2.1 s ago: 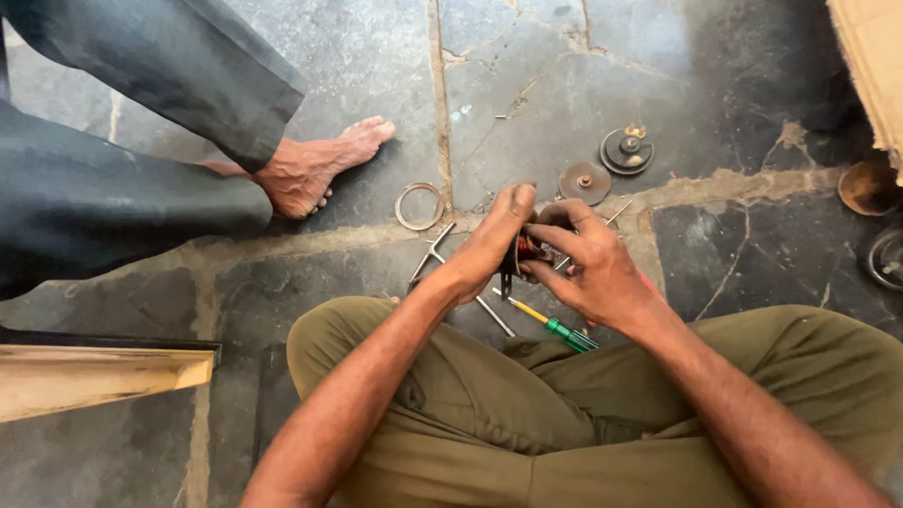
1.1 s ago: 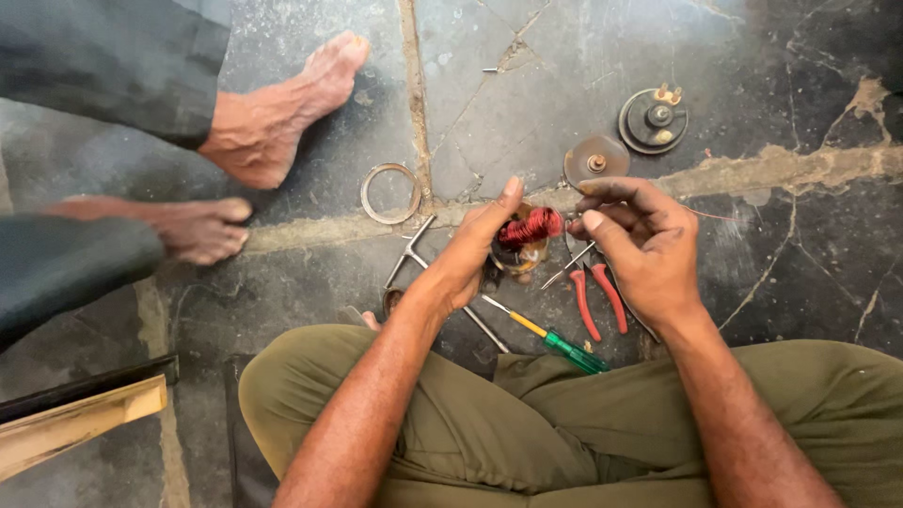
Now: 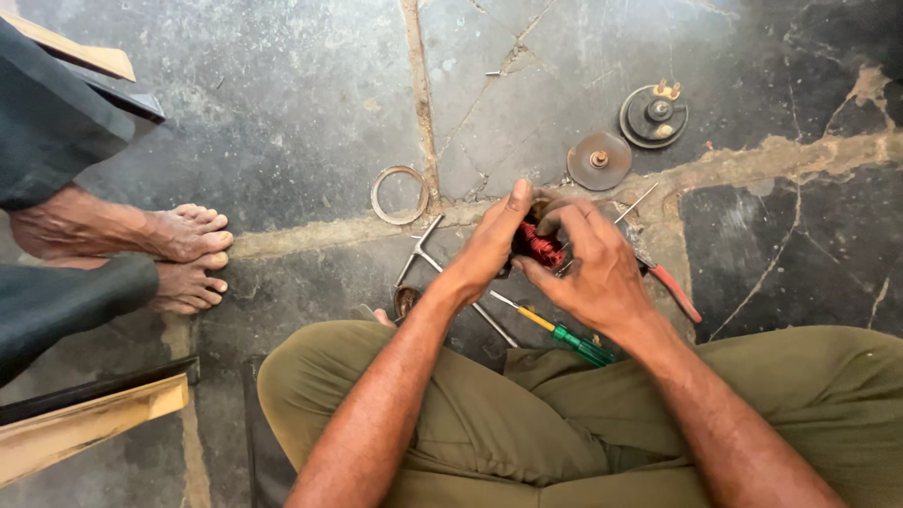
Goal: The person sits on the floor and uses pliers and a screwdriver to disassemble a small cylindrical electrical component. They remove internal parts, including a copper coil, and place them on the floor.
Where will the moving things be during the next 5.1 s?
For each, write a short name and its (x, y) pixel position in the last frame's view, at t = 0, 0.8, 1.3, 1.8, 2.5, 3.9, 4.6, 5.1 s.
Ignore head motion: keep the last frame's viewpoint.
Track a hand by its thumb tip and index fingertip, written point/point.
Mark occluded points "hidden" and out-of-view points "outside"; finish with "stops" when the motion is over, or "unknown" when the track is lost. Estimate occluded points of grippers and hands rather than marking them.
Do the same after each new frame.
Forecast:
round metal housing: (528, 231) (545, 225) (533, 213) (536, 217) (543, 229) (536, 293) (519, 295) (559, 286)
red copper wire coil: (540, 246) (562, 237) (577, 226) (566, 232) (560, 238) (547, 228) (456, 209) (461, 212)
left hand: (518, 184)/(556, 202) (541, 200)/(567, 198) (519, 182)/(549, 183) (525, 189)/(555, 188) (537, 199)/(563, 193) (579, 244)/(551, 170) (451, 164)/(461, 166) (431, 162)/(461, 186)
right hand: (523, 263)/(546, 224) (536, 245)/(549, 211) (568, 228)/(568, 199) (543, 236)/(557, 213) (546, 244)/(549, 214) (612, 185)/(533, 193) (529, 293)/(522, 241) (575, 271)/(576, 253)

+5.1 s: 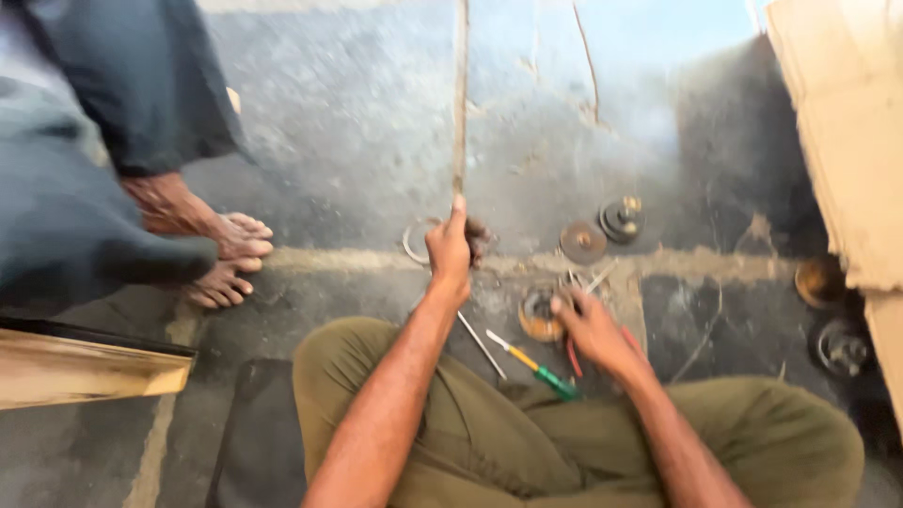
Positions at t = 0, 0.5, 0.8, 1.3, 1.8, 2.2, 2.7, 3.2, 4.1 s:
round metal housing: (542, 312) (592, 247) hidden hidden hidden hidden hidden hidden hidden
flat brown metal disc: (583, 243) (583, 243) (583, 243) (583, 243) (583, 243) (591, 238) (539, 331) hidden hidden
thin metal ring: (423, 241) (423, 241) (423, 241) (423, 241) (423, 241) (423, 241) (423, 241) (440, 229) (516, 374)
left hand: (461, 200)/(477, 224) (397, 195)/(414, 199) (398, 195)/(415, 198) (397, 192)/(413, 197) (399, 198)/(411, 198) (397, 184)/(392, 178) (449, 240)/(439, 233) (462, 232)/(451, 225) (459, 193)/(455, 197)
right hand: (552, 306)/(550, 298) (590, 259)/(565, 246) outside (623, 266)/(638, 243) (597, 282)/(611, 252) (592, 246)/(609, 206) (536, 339)/(536, 308) outside (549, 352)/(534, 322)

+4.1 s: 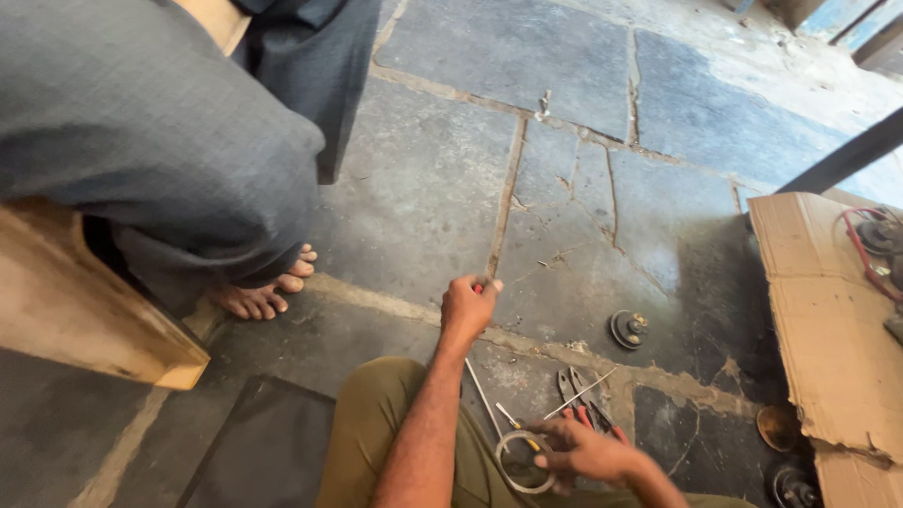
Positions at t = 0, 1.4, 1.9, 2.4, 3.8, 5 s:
red copper wire coil: hidden (488, 331) (521, 362) hidden (590, 359) hidden
left hand: (500, 290)/(492, 292) (500, 291)/(504, 309) (544, 329)/(541, 349) (568, 337)/(550, 368) (595, 362)/(598, 358) (596, 433)/(595, 369)
right hand: (545, 453)/(530, 424) (600, 414)/(604, 399) (542, 384)/(565, 352) (605, 374)/(587, 368) (649, 378)/(636, 364) (597, 366)/(580, 393)

